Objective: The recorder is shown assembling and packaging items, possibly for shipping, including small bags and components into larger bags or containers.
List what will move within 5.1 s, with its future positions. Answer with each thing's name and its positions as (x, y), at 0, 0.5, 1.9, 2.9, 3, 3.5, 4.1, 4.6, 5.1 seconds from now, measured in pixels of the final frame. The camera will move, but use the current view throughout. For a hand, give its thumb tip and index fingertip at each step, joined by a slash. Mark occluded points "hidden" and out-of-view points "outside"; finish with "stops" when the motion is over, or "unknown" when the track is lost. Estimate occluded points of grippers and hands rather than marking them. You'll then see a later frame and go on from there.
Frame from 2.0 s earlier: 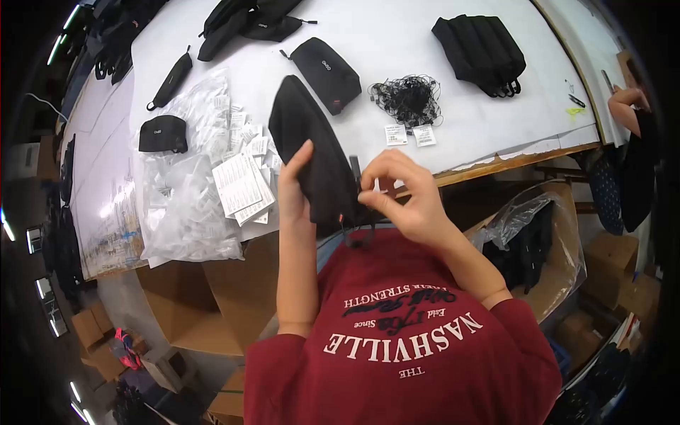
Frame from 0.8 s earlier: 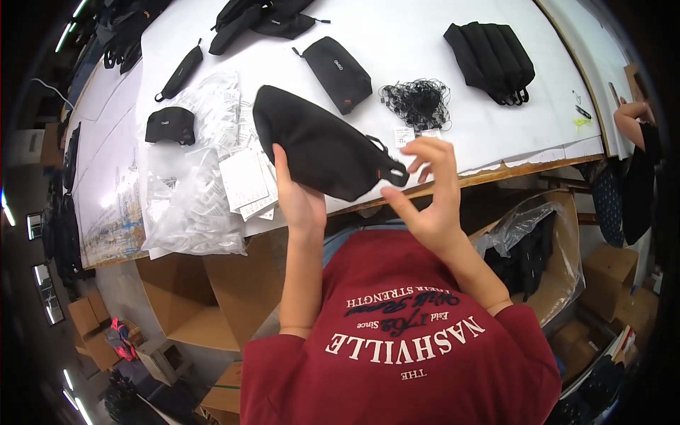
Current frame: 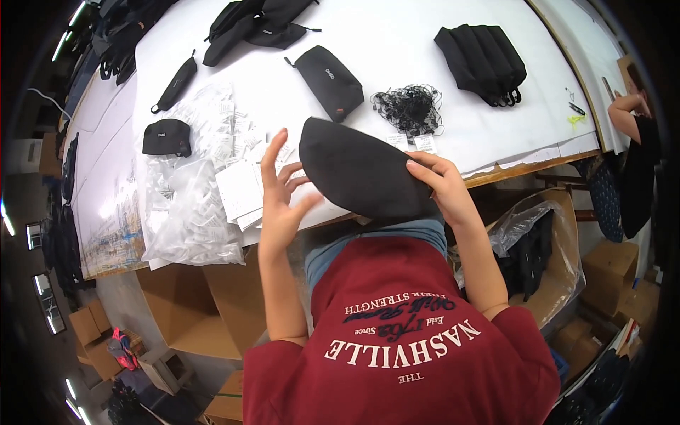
black zip pouch: (363, 172) (361, 191) (518, 64) (521, 56) stops
black and white folding hang tag: (239, 189) (239, 189) (239, 189) (235, 183) (230, 181) (308, 166) (344, 178) (353, 177) (336, 187)
left hand: (322, 187)/(306, 146) (322, 172)/(325, 171) (267, 184)/(264, 170) (225, 180)/(209, 178) (221, 176)/(211, 174) (295, 167)/(285, 151) (313, 193)/(330, 155) (342, 190)/(348, 160) (332, 181)/(337, 172)
right hand: (410, 164)/(399, 159) (399, 193)/(401, 169) (537, 93)/(535, 89) (443, 111)/(449, 106) (438, 107)/(445, 106) (456, 84)/(455, 84) (363, 182)/(360, 189) (355, 187)/(355, 200) (450, 109)/(448, 104)

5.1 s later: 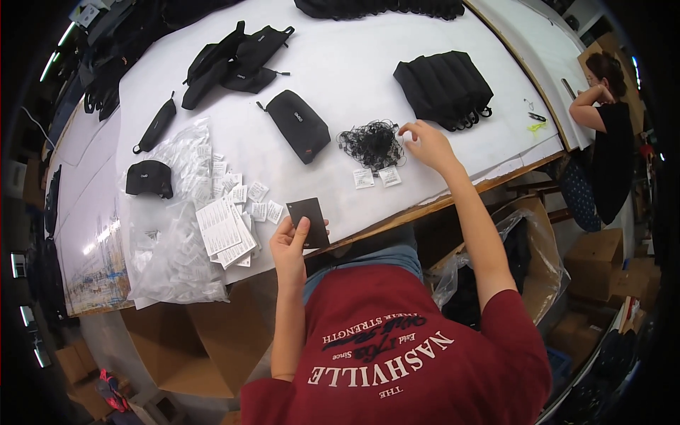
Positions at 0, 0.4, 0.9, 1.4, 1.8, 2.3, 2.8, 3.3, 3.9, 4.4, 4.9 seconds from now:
black zip pouch: (297, 125) (297, 125) (297, 125) (297, 125) (297, 125) (297, 125) (297, 125) (315, 149) (326, 179) (324, 186) (326, 192)
black and white folding hang tag: (308, 223) (310, 221) (323, 224) (331, 226) (332, 229) (343, 235) (350, 242) (371, 213) (365, 225) (358, 237) (366, 249)
thin black tag string: hidden hidden hidden (391, 128) (330, 204) (342, 206) (349, 202) (364, 187) (339, 220) (348, 222) (352, 228)
left hand: (304, 218)/(308, 209) (308, 214)/(313, 209) (321, 216)/(328, 213) (330, 219)/(322, 205) (334, 225)/(323, 203) (333, 225)/(331, 208) (315, 169)/(310, 170) (326, 185)/(325, 180) (326, 223)/(325, 220) (329, 225)/(330, 218) (346, 233)/(345, 233)
right hand: (410, 139)/(408, 135) (440, 155)/(442, 151) (410, 139)/(414, 135) (384, 138)/(383, 139) (333, 210)/(337, 207) (342, 211)/(343, 209) (353, 203)/(353, 213) (366, 198)/(366, 200) (347, 227)/(346, 219) (373, 221)/(374, 212) (360, 223)/(358, 216)

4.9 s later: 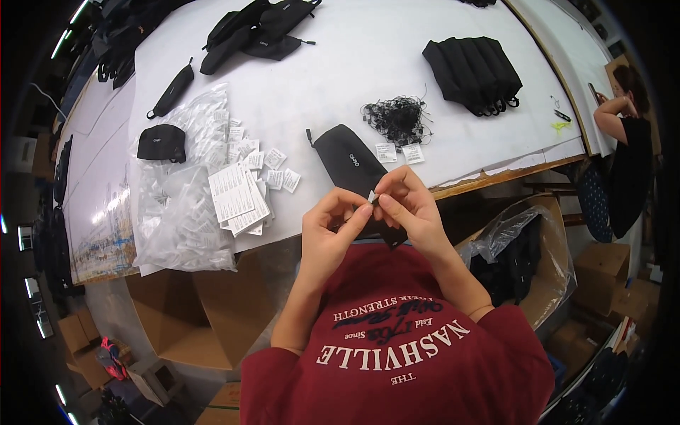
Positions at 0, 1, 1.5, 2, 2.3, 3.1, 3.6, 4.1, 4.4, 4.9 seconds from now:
black zip pouch: (351, 161) (351, 164) (350, 175) (355, 160) (368, 190) (375, 199) (372, 171) (346, 175) (366, 204) (374, 217)
black and white folding hang tag: (387, 225) (383, 229) (390, 230) (390, 230) hidden hidden hidden (462, 162) (467, 136) (443, 136)
thin black tag string: (374, 202) (374, 213) hidden hidden hidden hidden hidden hidden (432, 171) (428, 175)
left hand: (367, 207)/(366, 207) (366, 215)/(359, 209) (331, 193)/(329, 187) (347, 194)/(355, 177) (360, 197)/(363, 183) (364, 208)/(365, 195) (353, 190)/(349, 181) (325, 198)/(320, 188) (347, 223)/(338, 217) (361, 234)/(354, 229)
right hand: (383, 198)/(381, 190) (379, 210)/(380, 203) (381, 182)/(376, 175) (375, 191)/(373, 169) (396, 183)/(389, 178) (397, 184)/(386, 182) (399, 202)/(393, 161) (463, 165)/(448, 149) (470, 136)/(461, 141) (448, 132)/(440, 144)

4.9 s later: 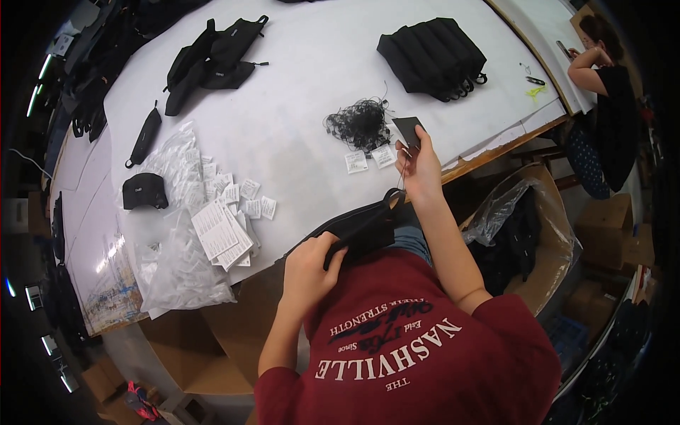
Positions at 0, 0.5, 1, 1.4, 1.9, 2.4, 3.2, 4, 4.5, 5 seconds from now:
black zip pouch: (351, 232) (352, 232) (357, 236) (355, 235) (348, 235) (352, 234) (355, 232) (338, 178) (345, 181) (345, 187)
black and white folding hang tag: (407, 134) (393, 139) (399, 141) (400, 141) (390, 147) (397, 146) (347, 217) hidden hidden hidden
small white desiccant packet: (269, 207) (269, 207) (269, 207) (269, 207) (269, 207) (269, 207) (269, 207) (257, 195) hidden hidden
left hand: (344, 249)/(335, 245) (350, 251)/(342, 246) (360, 256)/(353, 252) (357, 256)/(351, 251) (343, 250)/(336, 243) (352, 254)/(344, 245) (345, 248)/(341, 235) (275, 204)/(263, 199) (340, 188)/(336, 179) (336, 196)/(337, 188)
right hand: (416, 127)/(409, 141) (402, 131)/(400, 146) (407, 132)/(398, 146) (407, 133)/(398, 144) (396, 138)/(387, 152) (398, 139)/(400, 152) (360, 221)/(380, 221) (375, 196)/(372, 185) (377, 194)/(378, 188) (378, 191)/(367, 183)

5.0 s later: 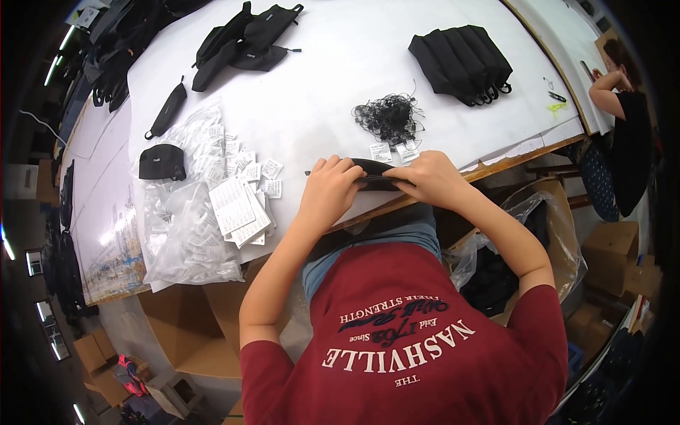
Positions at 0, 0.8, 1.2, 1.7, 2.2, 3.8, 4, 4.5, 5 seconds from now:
black zip pouch: (369, 175) (322, 187) (366, 210) (364, 210) (322, 184) (342, 189) (369, 171) (511, 48) (505, 53)
left hand: (358, 185)/(360, 177) (331, 183)/(324, 170) (377, 217)/(374, 192) (367, 200)/(365, 191) (309, 168)/(323, 165) (296, 184)/(299, 178) (276, 185)/(294, 179) (197, 226)/(209, 219) (241, 214)/(211, 208)
right hand: (400, 184)/(390, 175) (372, 192)/(368, 188) (382, 148)/(366, 139) (383, 149)/(384, 146) (362, 223)/(372, 218) (379, 174)/(379, 164) (413, 153)/(413, 144) (525, 61)/(524, 61) (511, 63)/(515, 67)

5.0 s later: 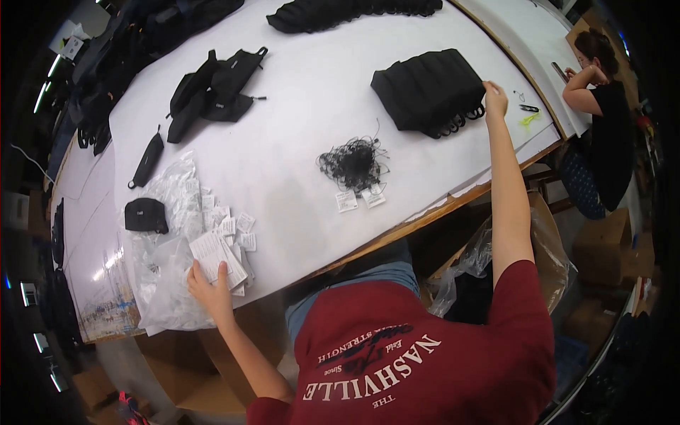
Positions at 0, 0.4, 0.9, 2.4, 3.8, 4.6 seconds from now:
black and white folding hang tag: (214, 256) (212, 264) (209, 264) (304, 245) (321, 271) (360, 178)
thin black tag string: hidden (376, 134) (373, 131) (320, 209) (310, 258) (338, 214)
left hand: (222, 267)/(194, 262) (211, 270)/(184, 265) (198, 267)/(187, 267) (299, 244)/(293, 239) (306, 255)/(309, 256) (237, 123)/(229, 114)
right hand: (476, 82)/(481, 86) (388, 133)/(391, 130) (373, 119)/(380, 117) (326, 205)/(326, 203) (316, 263)/(318, 255) (361, 165)/(360, 168)

